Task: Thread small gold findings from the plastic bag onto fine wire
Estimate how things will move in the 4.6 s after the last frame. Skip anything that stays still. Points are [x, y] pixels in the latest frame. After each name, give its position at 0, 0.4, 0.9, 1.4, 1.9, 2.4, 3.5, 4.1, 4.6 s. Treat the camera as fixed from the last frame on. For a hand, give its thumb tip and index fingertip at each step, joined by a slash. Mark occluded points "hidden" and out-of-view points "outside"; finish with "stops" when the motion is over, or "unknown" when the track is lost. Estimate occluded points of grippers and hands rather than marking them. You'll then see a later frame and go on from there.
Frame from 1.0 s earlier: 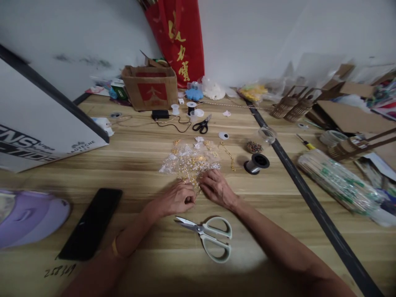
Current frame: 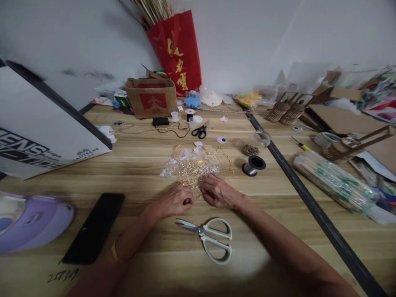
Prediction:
large white-handled scissors: [205, 233] [205, 233] [205, 233] [205, 233] [205, 233] [205, 233] hidden [206, 248] [207, 247]
left hand: [190, 203]/[190, 208] [192, 197]/[190, 201] [195, 189]/[193, 193] [194, 186]/[194, 189] [197, 190]/[197, 192] [197, 187]/[196, 191] [189, 176]/[187, 177] [193, 181]/[190, 182] [195, 183]/[191, 184]
right hand: [204, 193]/[206, 195] [208, 195]/[211, 198] [200, 190]/[198, 191] [204, 183]/[199, 182] stops

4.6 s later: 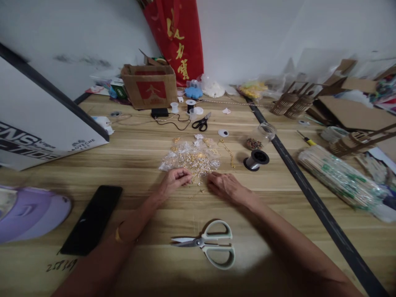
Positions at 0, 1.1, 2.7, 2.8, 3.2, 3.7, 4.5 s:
left hand: [195, 178]/[191, 179] [195, 179]/[191, 180] [190, 206]/[206, 195] [190, 207]/[205, 195] [193, 207]/[203, 198] [190, 220]/[189, 222] [159, 193]/[161, 198]
right hand: [211, 184]/[212, 185] [206, 191]/[204, 194] unknown

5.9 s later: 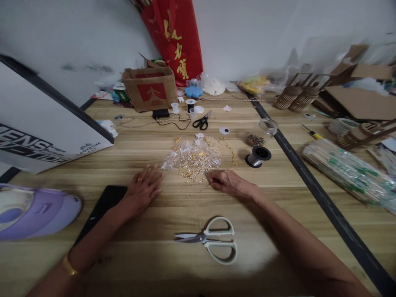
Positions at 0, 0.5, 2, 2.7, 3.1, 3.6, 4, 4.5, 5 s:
fine wire with gold findings: [201, 189] [202, 188] [200, 189] [197, 187] [198, 190] [204, 189] [207, 187] stops
left hand: [159, 188]/[164, 176] [171, 175]/[172, 176] [179, 163]/[178, 164] [200, 175]/[199, 176] [177, 164]/[175, 165] [159, 165]/[165, 162] [193, 176]/[194, 177] [195, 171]/[195, 173] [193, 186]/[196, 189]
right hand: [214, 184]/[215, 187] [214, 184]/[215, 186] [213, 185]/[215, 187] [197, 186]/[195, 185] [203, 176]/[201, 183] [215, 169]/[210, 168] [218, 168]/[218, 168] [219, 165]/[219, 166] [221, 162]/[221, 165]

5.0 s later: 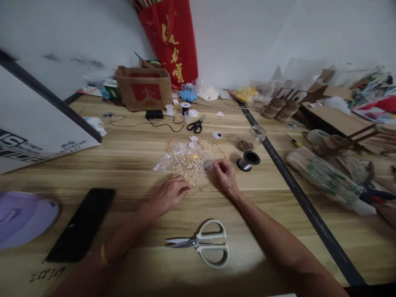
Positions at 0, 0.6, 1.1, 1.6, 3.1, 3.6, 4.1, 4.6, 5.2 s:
left hand: [187, 189]/[190, 192] [179, 196]/[179, 201] [179, 195]/[180, 198] [184, 193]/[181, 192] [175, 199]/[176, 203] [174, 200]/[175, 201] [174, 201]/[174, 204] [176, 199]/[174, 204] [184, 189]/[182, 195]
right hand: [215, 165]/[215, 168] [213, 166]/[214, 168] [214, 164]/[214, 168] [213, 165]/[214, 169] [215, 164]/[214, 166] [238, 175]/[235, 176] [239, 184]/[236, 183] [234, 180]/[230, 182] [231, 179]/[233, 178]

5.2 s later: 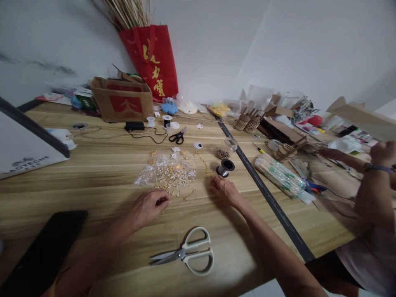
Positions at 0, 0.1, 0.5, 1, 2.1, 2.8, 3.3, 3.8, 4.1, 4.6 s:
fine wire with gold findings: [187, 196] [187, 196] [189, 196] [189, 196] [190, 195] [189, 197] [193, 193] [182, 193] [177, 193] [174, 196]
left hand: [169, 201]/[167, 207] [171, 201]/[169, 208] [177, 205]/[175, 212] [176, 206]/[175, 212] [211, 213]/[210, 217] [217, 222]/[213, 228] [205, 208]/[206, 212] [182, 194]/[183, 195] [177, 194]/[176, 196] [173, 195]/[174, 197]
right hand: [212, 186]/[213, 185] [212, 186]/[213, 186] [215, 195]/[213, 197] [211, 202]/[214, 186] [216, 223]/[213, 204] [222, 222]/[214, 206] [219, 210]/[210, 197] [183, 194]/[179, 191] [179, 194]/[177, 194] [178, 194]/[177, 196]

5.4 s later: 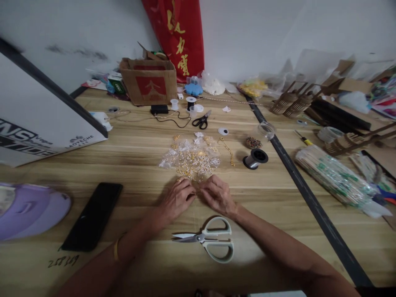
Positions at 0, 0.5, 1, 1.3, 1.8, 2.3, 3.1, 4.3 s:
left hand: [195, 195]/[195, 197] [194, 190]/[195, 189] [194, 188]/[196, 186] [195, 188]/[195, 191] [197, 194]/[194, 197] [198, 195]/[194, 197] [195, 193]/[195, 197] [194, 191]/[197, 191]

